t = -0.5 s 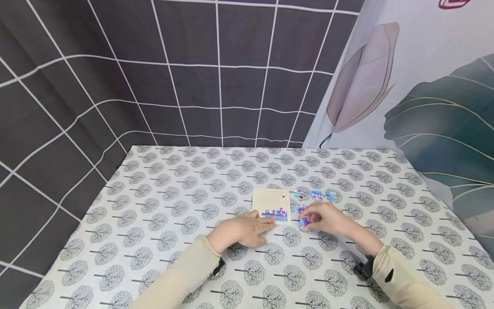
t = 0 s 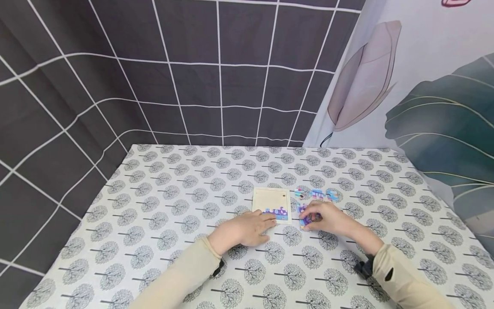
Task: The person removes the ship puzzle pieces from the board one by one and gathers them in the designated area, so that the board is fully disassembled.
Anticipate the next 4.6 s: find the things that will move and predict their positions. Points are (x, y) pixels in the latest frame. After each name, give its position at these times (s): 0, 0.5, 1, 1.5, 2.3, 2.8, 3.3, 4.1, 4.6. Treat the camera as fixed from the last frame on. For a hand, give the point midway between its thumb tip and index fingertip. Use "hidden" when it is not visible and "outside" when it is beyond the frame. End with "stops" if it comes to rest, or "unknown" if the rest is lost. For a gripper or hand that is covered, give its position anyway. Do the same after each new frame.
right hand: (306, 226) (305, 223) (305, 209) (288, 202) (273, 207) (273, 212) stops

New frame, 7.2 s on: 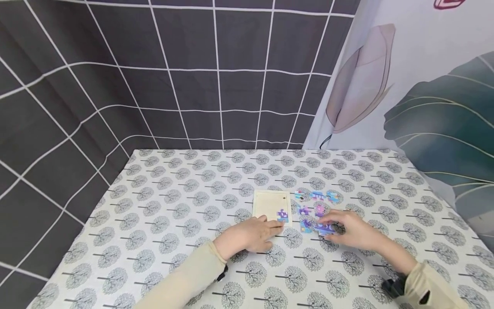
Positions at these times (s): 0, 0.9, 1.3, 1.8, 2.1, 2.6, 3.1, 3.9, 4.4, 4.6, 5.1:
left hand: (283, 238) (283, 237) (283, 237) (282, 236) (283, 237) (284, 238) (284, 239) (279, 232) (264, 226) stops
right hand: (326, 232) (327, 232) (327, 233) (318, 225) (310, 222) (293, 217) (286, 216) (284, 218) (285, 219) stops

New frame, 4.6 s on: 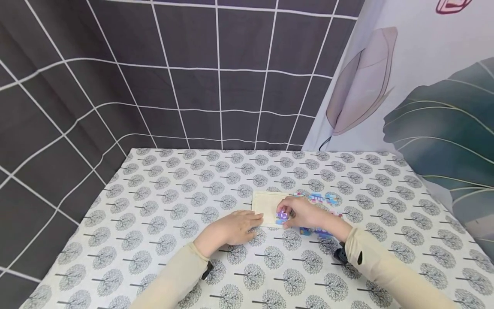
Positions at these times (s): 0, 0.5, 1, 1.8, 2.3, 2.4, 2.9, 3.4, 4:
blue and purple corner puzzle piece: (283, 217) (288, 216) (300, 211) (323, 223) (341, 232) (343, 232) (350, 235) (348, 236) (346, 232)
right hand: (284, 222) (288, 220) (302, 213) (324, 224) (341, 234) (345, 235) (353, 237) (350, 238) (347, 235)

